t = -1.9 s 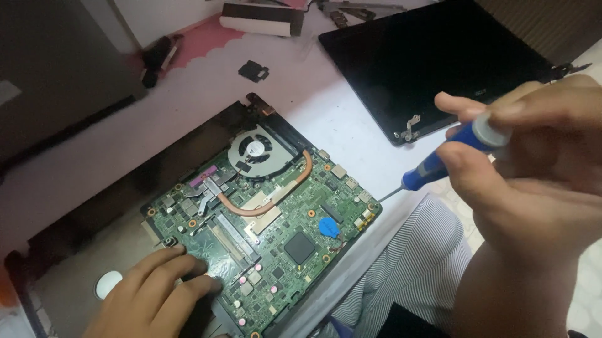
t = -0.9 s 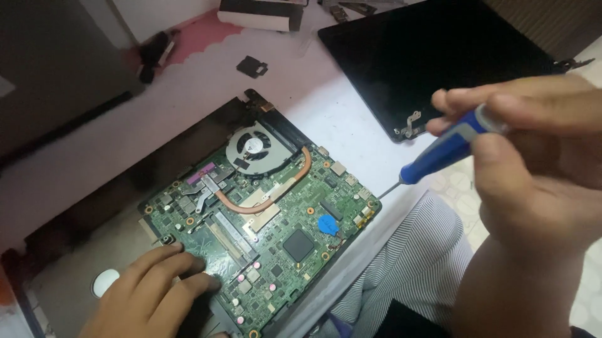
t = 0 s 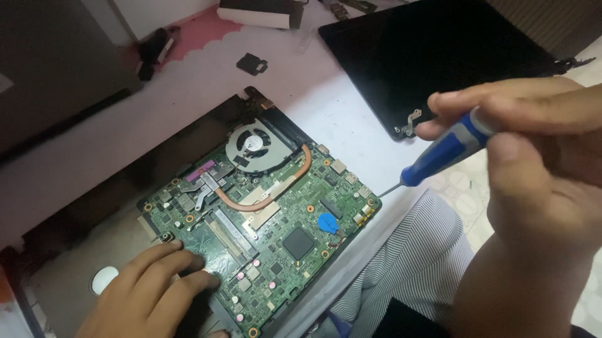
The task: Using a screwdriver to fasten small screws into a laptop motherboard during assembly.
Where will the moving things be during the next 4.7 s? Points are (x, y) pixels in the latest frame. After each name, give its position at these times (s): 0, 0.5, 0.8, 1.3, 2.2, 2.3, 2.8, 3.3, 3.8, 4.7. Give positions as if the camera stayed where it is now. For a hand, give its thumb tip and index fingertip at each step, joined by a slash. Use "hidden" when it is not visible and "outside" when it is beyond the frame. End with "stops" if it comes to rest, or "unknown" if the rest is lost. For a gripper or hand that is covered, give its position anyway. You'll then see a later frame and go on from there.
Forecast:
right hand: (497, 133)/(501, 106) (485, 157)/(509, 106) (464, 143)/(496, 113) (480, 141)/(498, 105) (473, 139)/(474, 115) (476, 139)/(481, 106) (503, 146)/(523, 111) (473, 150)/(496, 122) (488, 154)/(485, 118) (479, 150)/(491, 126)

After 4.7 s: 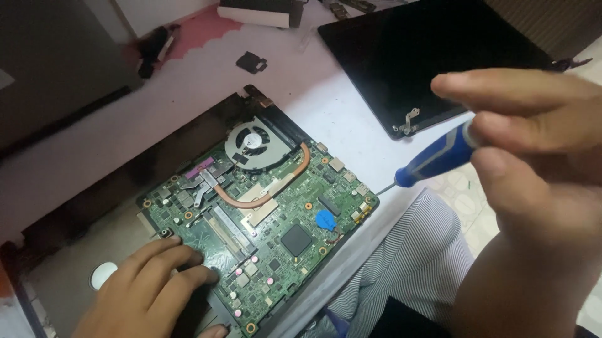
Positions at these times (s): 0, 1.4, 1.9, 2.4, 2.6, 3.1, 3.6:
blue and grey screwdriver: (435, 158) (441, 168) (436, 160) (452, 151) (409, 120) (419, 142) (419, 155)
right hand: (474, 146)/(485, 123) (454, 104)/(505, 108) (488, 136)/(443, 131) (403, 142)/(445, 119) (429, 110)/(404, 112) (388, 136)/(395, 141) (453, 120)/(412, 128)

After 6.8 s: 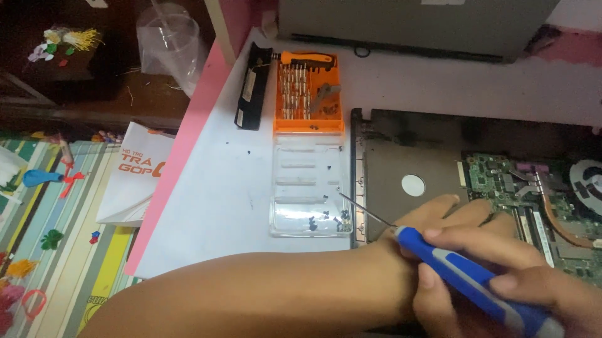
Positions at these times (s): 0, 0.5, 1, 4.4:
blue and grey screwdriver: (451, 269) (447, 277) (448, 291) (458, 253)
right hand: (424, 297)/(455, 253) (434, 272)/(446, 257) (440, 289)/(440, 273) (492, 244)/(537, 233)

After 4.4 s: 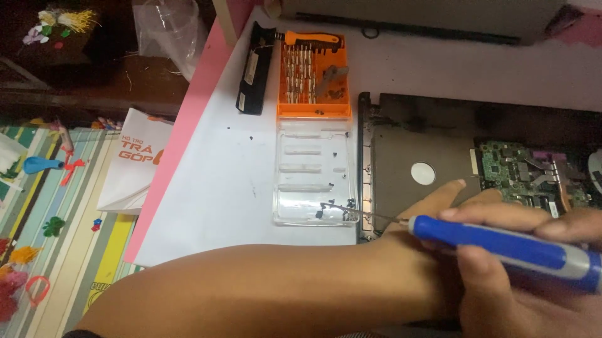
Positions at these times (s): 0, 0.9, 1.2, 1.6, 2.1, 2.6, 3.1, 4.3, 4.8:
blue and grey screwdriver: (475, 239) outside outside outside outside outside outside outside outside
small screw: (328, 206) (516, 204) (526, 214) (560, 225) (559, 240) (564, 243) (563, 247) outside outside
left hand: (472, 252)/(434, 236) (598, 282)/(582, 236) outside/(601, 228) (596, 241)/(586, 237) (567, 249)/(577, 243) (569, 249)/(573, 244) (544, 246)/(533, 239) (527, 290)/(565, 221) (516, 285)/(536, 218)
right hand: (513, 230)/(564, 219) outside outside outside outside outside outside outside outside

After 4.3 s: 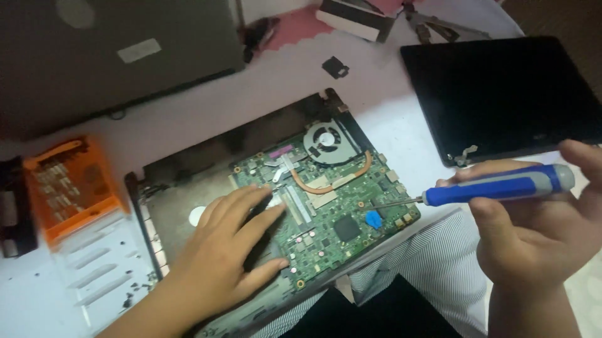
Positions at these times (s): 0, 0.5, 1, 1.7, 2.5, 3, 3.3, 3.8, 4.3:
blue and grey screwdriver: (475, 191) (451, 184) (444, 185) (399, 181) (407, 179) (412, 176) (408, 177) (414, 179) (408, 180)
small screw: (369, 207) (374, 193) (375, 194) hidden hidden hidden hidden hidden hidden
right hand: (469, 197)/(475, 182) (436, 195)/(503, 159) (428, 197)/(492, 163) (423, 180)/(421, 160) (421, 169)/(436, 152) (417, 180)/(451, 149) (402, 187)/(437, 152) (445, 173)/(446, 157) (405, 185)/(444, 150)

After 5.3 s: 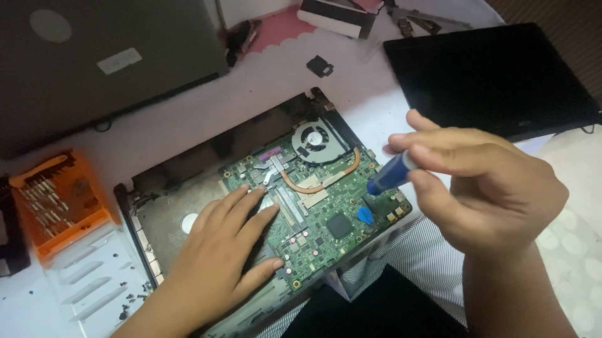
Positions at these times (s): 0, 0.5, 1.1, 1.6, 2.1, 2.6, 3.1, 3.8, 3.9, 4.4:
right hand: (408, 168)/(415, 147) (404, 176)/(435, 162) (401, 170)/(430, 151) (395, 172)/(427, 154) (404, 174)/(430, 161) (421, 172)/(417, 155) (408, 173)/(418, 157) (408, 180)/(418, 158) (395, 176)/(415, 159) (400, 187)/(416, 167)

